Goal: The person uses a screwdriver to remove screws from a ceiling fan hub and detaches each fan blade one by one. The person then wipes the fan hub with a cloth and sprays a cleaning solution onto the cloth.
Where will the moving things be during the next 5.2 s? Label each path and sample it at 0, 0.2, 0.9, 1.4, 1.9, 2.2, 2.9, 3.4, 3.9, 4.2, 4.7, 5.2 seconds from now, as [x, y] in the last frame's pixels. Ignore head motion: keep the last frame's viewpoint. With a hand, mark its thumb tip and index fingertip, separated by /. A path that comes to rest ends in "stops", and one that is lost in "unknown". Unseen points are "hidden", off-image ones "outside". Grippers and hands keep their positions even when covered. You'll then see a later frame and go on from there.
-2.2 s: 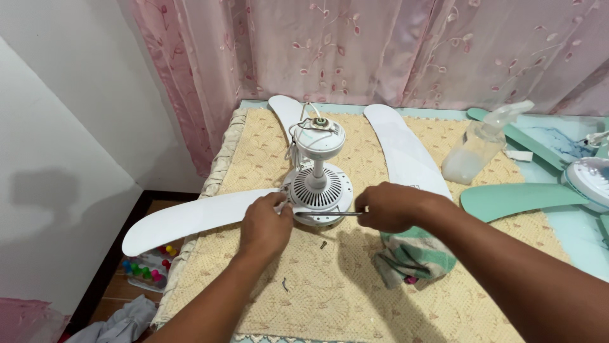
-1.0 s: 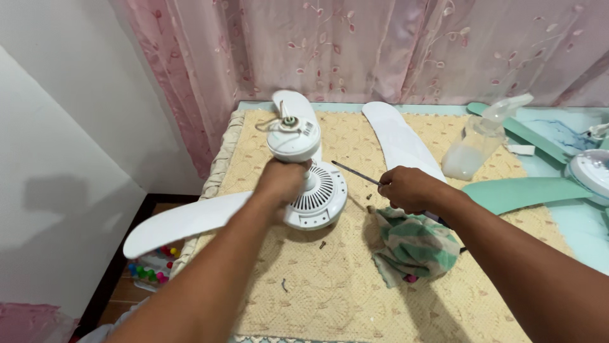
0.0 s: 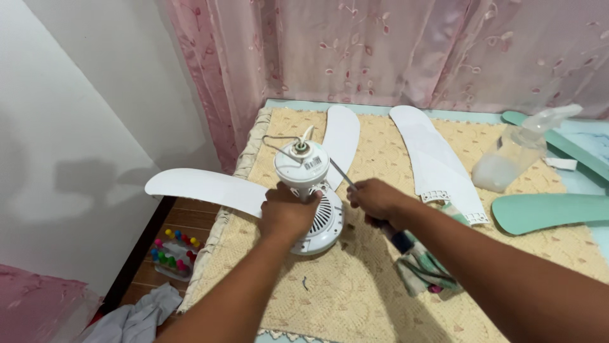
white ceiling fan hub: [309, 200] [306, 199] [295, 182] [316, 182] [321, 194] [322, 196] [326, 209] stops
dark-handled screwdriver: [366, 202] [359, 217] [369, 192] [395, 205] [402, 229] [403, 207] [401, 184] [372, 172] [379, 178] [391, 151] [381, 138] [361, 137]
white fan blade: [341, 143] [338, 142] [362, 138] [413, 163] [423, 181] [426, 181] [428, 194] stops
left hand: [321, 196]/[289, 192] [318, 194]/[290, 188] [298, 171]/[294, 177] [318, 178]/[318, 172] [323, 188]/[312, 179] [325, 193]/[305, 183] [372, 206]/[368, 198] [359, 177]/[324, 137] [364, 185]/[364, 184] [368, 175]/[369, 172] [388, 146]/[375, 126] [368, 137]/[355, 127]
right hand: [351, 200]/[349, 200] [340, 208]/[337, 215] [349, 181]/[352, 185] [381, 189]/[376, 195] [385, 215]/[388, 227] [397, 198]/[391, 219] [405, 185]/[414, 196] [377, 175]/[380, 176] [401, 191]/[390, 181] [412, 144]/[407, 131] [384, 104]/[386, 79] [364, 108]/[364, 89]

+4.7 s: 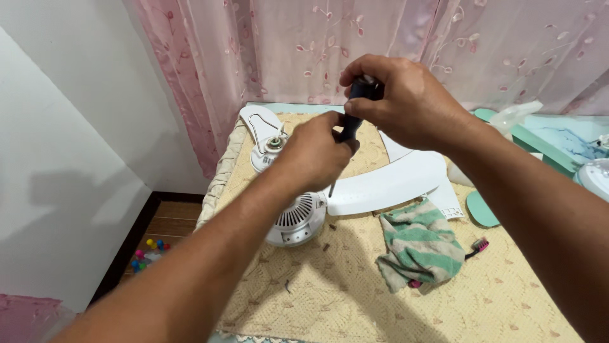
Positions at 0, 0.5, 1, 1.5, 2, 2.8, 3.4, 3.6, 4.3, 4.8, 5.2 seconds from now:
dark-handled screwdriver: [346, 138] [329, 137] [328, 139] stops
left hand: [354, 146]/[342, 127] [335, 138]/[324, 129] [334, 140]/[324, 140] [334, 145]/[321, 136] [330, 135]/[319, 140] [335, 144]/[321, 142] [345, 142]/[325, 144] [345, 147]/[319, 142] [345, 149]/[319, 148] stops
right hand: [346, 105]/[347, 82] [328, 110]/[329, 92] [312, 103]/[328, 94] [319, 111]/[321, 94] [317, 105]/[322, 91] [318, 110]/[319, 89] [308, 102]/[319, 86] [316, 104]/[325, 79] [314, 113]/[324, 91] [325, 118]/[325, 81] [319, 114]/[320, 92]

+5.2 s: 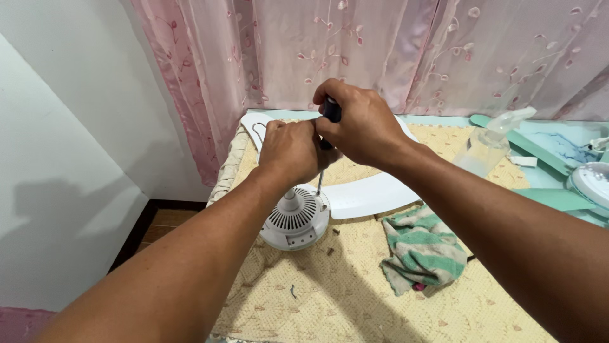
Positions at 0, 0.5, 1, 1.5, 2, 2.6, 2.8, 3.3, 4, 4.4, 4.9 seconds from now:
dark-handled screwdriver: [325, 146] [335, 149] [338, 158] [337, 158] [337, 159] [337, 159] [337, 157] [342, 157] [338, 156] [341, 157] [342, 159]
left hand: [343, 154]/[321, 156] [351, 158]/[332, 159] [349, 166]/[332, 170] [348, 167]/[330, 172] [346, 168]/[332, 170] [344, 160]/[335, 156] [351, 161]/[333, 165] [353, 160]/[341, 160] [355, 164]/[332, 159] [355, 167]/[334, 158] [351, 167]/[336, 168]
right hand: [322, 122]/[322, 101] [329, 117]/[333, 101] [332, 129]/[338, 113] [334, 128]/[338, 116] [328, 125]/[329, 110] [326, 132]/[329, 117] [321, 126]/[339, 115] [326, 117]/[337, 110] [337, 121]/[336, 102] [342, 125]/[339, 101] [335, 136]/[340, 112]

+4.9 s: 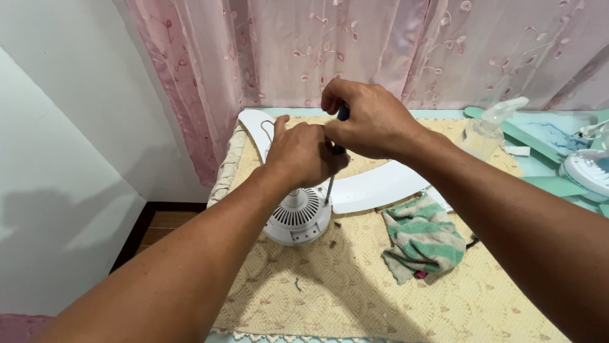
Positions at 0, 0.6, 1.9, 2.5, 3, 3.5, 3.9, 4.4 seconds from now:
white ceiling fan hub: [297, 208] [297, 208] [297, 208] [276, 197] [272, 194] stops
dark-handled screwdriver: [337, 152] [332, 151] [360, 213] [349, 227] stops
white fan blade: [385, 187] [385, 187] [385, 187] [378, 175] [373, 173] [371, 170] [375, 176] [380, 172]
left hand: [346, 160]/[332, 162] [348, 160]/[322, 159] [335, 157]/[332, 140] [319, 244]/[317, 224] [316, 241]/[313, 228] [317, 236]/[313, 222] [309, 224]/[312, 218] [313, 213]/[310, 203]
right hand: [329, 130]/[333, 106] [320, 128]/[328, 98] [389, 187]/[388, 194] [347, 207]/[352, 188] [325, 227]/[317, 185] stops

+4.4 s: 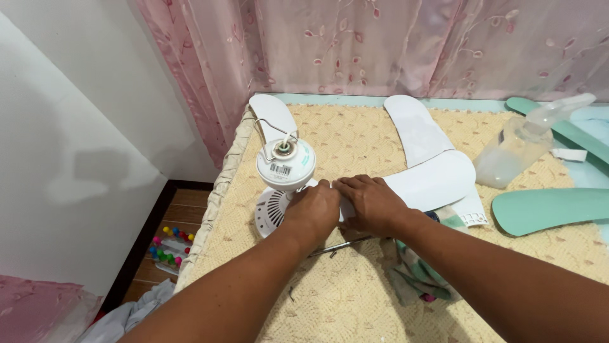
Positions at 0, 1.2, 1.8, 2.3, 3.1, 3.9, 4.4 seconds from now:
left hand: [329, 212]/[327, 199] [333, 216]/[327, 197] [339, 224]/[325, 192] [326, 198]/[323, 191] [328, 194]/[322, 181] stops

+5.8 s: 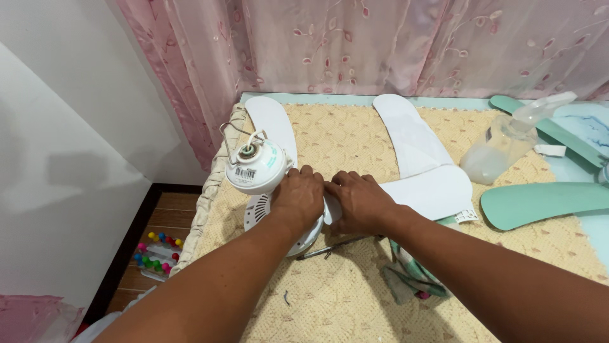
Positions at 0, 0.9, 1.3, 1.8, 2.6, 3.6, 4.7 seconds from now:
white fan blade: [407, 195] [406, 196] [405, 195] [408, 192] [418, 189] [379, 172] [365, 89]
left hand: [313, 202]/[311, 184] [314, 196]/[314, 181] [314, 192]/[317, 182] [315, 197]/[310, 184] [326, 186]/[323, 170] [309, 212]/[306, 202] [341, 196]/[357, 193]
right hand: [334, 236]/[325, 184] [334, 234]/[322, 184] [336, 233]/[325, 184] [334, 235]/[323, 186] [347, 225]/[334, 173] [376, 201]/[395, 174] [369, 183]/[364, 172]

